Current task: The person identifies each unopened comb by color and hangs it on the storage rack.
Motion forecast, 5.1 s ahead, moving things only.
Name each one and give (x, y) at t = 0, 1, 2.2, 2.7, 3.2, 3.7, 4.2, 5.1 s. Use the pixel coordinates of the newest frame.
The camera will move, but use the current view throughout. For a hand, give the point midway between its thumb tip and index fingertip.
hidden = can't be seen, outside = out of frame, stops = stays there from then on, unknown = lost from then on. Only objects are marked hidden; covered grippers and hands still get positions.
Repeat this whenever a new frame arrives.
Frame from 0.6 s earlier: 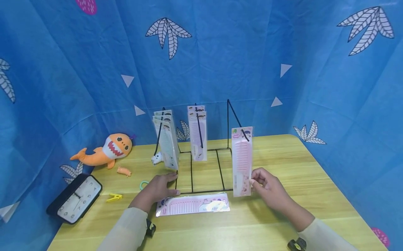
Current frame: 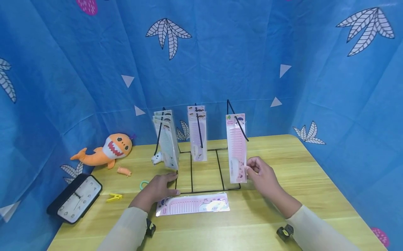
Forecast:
pink comb in packaging: (237, 149) (230, 131) (226, 127) stops
pink comb in packaging: (193, 204) (193, 204) (193, 204) (193, 204) (193, 204) (193, 204) (197, 212) (204, 217)
right hand: (247, 166) (239, 146) (236, 141) (236, 149) (217, 195) (218, 203) (225, 206) (225, 211)

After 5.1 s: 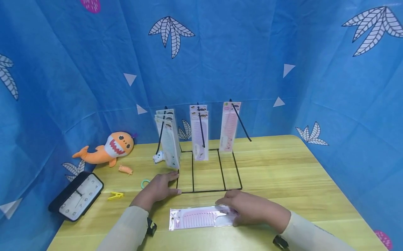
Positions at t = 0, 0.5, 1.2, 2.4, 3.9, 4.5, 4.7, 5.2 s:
pink comb in packaging: (205, 217) (210, 217) (206, 200) (246, 167) (233, 137) (232, 133) stops
right hand: (226, 211) (225, 207) (231, 197) (252, 182) (240, 153) (238, 147) stops

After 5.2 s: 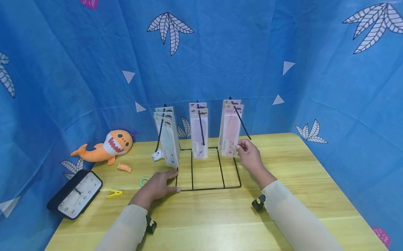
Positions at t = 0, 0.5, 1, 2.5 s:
right hand: (238, 145) (238, 145) (240, 145) (258, 147)

